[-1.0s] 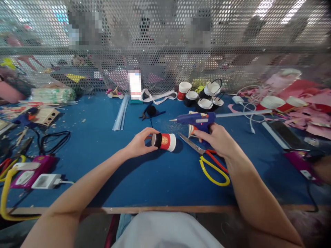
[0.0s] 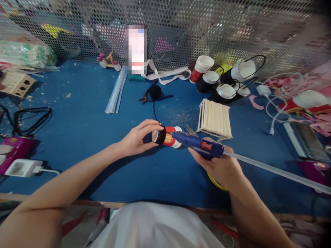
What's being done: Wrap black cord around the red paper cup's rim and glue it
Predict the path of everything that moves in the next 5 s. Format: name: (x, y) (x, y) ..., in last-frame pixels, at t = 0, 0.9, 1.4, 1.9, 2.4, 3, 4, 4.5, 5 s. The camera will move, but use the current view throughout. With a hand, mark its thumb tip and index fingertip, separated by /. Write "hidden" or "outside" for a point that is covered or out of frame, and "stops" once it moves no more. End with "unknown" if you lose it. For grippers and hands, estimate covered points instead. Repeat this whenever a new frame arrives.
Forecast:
red paper cup with black cord band: (167, 136) (167, 137) (167, 138) (167, 137) (167, 137) (168, 142) (167, 139) (167, 140) (170, 144)
blue hot glue gun: (199, 144) (199, 147) (198, 148) (197, 151) (197, 153) (200, 146) (199, 153) (201, 153) (200, 145)
left hand: (158, 143)/(163, 130) (158, 145)/(163, 128) (159, 145)/(162, 128) (159, 144)/(161, 127) (159, 145)/(162, 128) (159, 148)/(165, 132) (159, 147)/(164, 130) (159, 148)/(164, 130) (159, 150)/(167, 138)
right hand: (194, 149)/(191, 150) (196, 152)/(190, 152) (193, 154)/(194, 155) (194, 155)/(195, 154) (194, 156)/(195, 155) (197, 151)/(193, 152) (196, 156)/(196, 156) (196, 157)/(197, 157) (199, 150)/(194, 152)

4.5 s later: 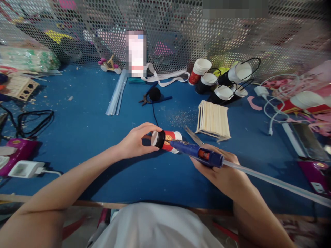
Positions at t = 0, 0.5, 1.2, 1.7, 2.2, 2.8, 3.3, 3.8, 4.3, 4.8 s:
red paper cup with black cord band: (167, 141) (169, 145) (169, 145) (167, 142) (166, 140) (166, 139) (167, 138) (166, 134) (170, 140) (175, 154)
blue hot glue gun: (199, 153) (198, 145) (200, 145) (200, 149) (199, 153) (197, 155) (210, 141) (223, 111) (214, 113) (217, 117)
black cord: (155, 116) (155, 116) (155, 116) (155, 116) (155, 116) (155, 116) (155, 116) (155, 116) (155, 116) (161, 121)
left hand: (158, 148)/(164, 131) (159, 151)/(166, 139) (158, 150)/(166, 141) (158, 149)/(164, 134) (159, 149)/(162, 131) (159, 148)/(160, 130) (159, 146)/(160, 129) (158, 143)/(159, 126) (160, 149)/(164, 131) (160, 158)/(172, 153)
right hand: (195, 157)/(195, 157) (198, 150)/(193, 152) (197, 151)/(196, 156) (196, 155)/(193, 156) (194, 157)/(197, 158) (193, 160)/(196, 159) (199, 149)/(200, 143) (220, 117)/(226, 125) (216, 116)/(223, 117) (163, 135)/(160, 142)

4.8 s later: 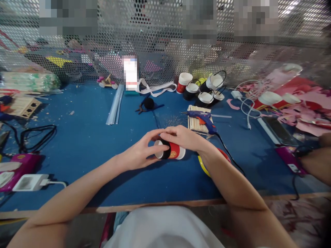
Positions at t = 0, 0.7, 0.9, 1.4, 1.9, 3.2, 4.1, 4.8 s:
red paper cup with black cord band: (171, 150) (172, 154) (172, 150) (171, 150) (173, 152) (168, 152) (166, 156) (163, 152)
black cord: (156, 122) (156, 122) (160, 123) (166, 121) (162, 126) (157, 124) stops
left hand: (159, 156)/(169, 149) (160, 157)/(170, 153) (161, 158)/(168, 138) (162, 158)/(163, 139) (161, 160)/(167, 141) (161, 156)/(161, 143) (156, 160)/(163, 146) (152, 156)/(159, 144)
right hand: (160, 134)/(158, 142) (161, 141)/(159, 141) (163, 131)/(166, 134) (169, 123)/(174, 126) (165, 130)/(170, 133) (163, 132)/(167, 137) (206, 106)/(209, 115) unknown

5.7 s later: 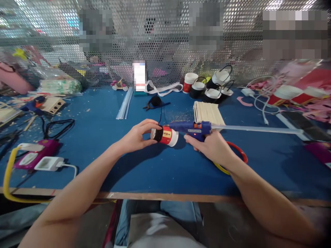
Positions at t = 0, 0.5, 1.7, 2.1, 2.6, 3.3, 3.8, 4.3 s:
blue hot glue gun: (192, 128) (191, 130) (190, 136) (190, 136) (190, 138) (191, 135) (192, 132) (190, 131)
right hand: (184, 136)/(192, 142) (184, 138)/(198, 145) (190, 144)/(187, 142) (188, 141)/(187, 146) (188, 143)/(189, 147) (190, 141)/(189, 144) (190, 139)/(189, 143) (186, 137)/(188, 141)

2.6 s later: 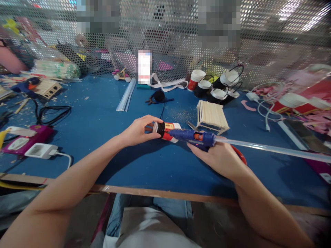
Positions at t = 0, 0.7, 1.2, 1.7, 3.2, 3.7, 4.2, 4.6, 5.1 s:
red paper cup with black cord band: (167, 131) (167, 133) (168, 135) (169, 136) (168, 133) (170, 136) (171, 136) (173, 139) (173, 142)
blue hot glue gun: (194, 137) (196, 134) (197, 131) (195, 130) (220, 108) (213, 106) (217, 112) stops
black cord: (163, 112) (163, 112) (163, 112) (163, 112) (163, 112) (163, 112) (163, 112) (169, 111) (176, 111)
left hand: (160, 136)/(163, 123) (159, 138)/(163, 124) (159, 140)/(165, 127) (160, 140)/(165, 128) (158, 138)/(164, 125) (160, 141)/(166, 128) (162, 143)/(167, 129) (163, 145)/(169, 131) (163, 147)/(169, 131)
right hand: (191, 142)/(191, 146) (193, 140)/(191, 143) (193, 138)/(191, 143) (189, 136)/(191, 140) (210, 116)/(213, 123) (210, 108)/(219, 114) (174, 111)/(176, 123) (167, 118)/(169, 121) (177, 118)/(179, 121)

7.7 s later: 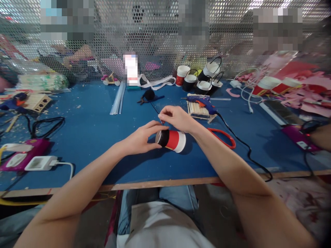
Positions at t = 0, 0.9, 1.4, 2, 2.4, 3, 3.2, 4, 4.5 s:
red paper cup with black cord band: (171, 140) (165, 132) (164, 130) (161, 127) (161, 127) (159, 125) (159, 125) (161, 128) (162, 127)
blue hot glue gun: (202, 102) (203, 98) (193, 100) (184, 116) (184, 118) (185, 122) (184, 124) (186, 121) (189, 120)
left hand: (162, 146)/(170, 129) (155, 138)/(161, 124) (156, 136)/(160, 123) (154, 133)/(157, 120) (155, 132)/(157, 119) (156, 131)/(155, 118) (155, 131)/(154, 118) (156, 135)/(157, 120) (154, 134)/(158, 121)
right hand: (159, 116)/(162, 119) (205, 106)/(209, 98) (187, 111)/(193, 113) (179, 126)/(187, 131) (180, 128)/(188, 133) (182, 130)/(183, 132) (182, 131)/(182, 132) (182, 128)/(184, 130) (183, 128)/(183, 129)

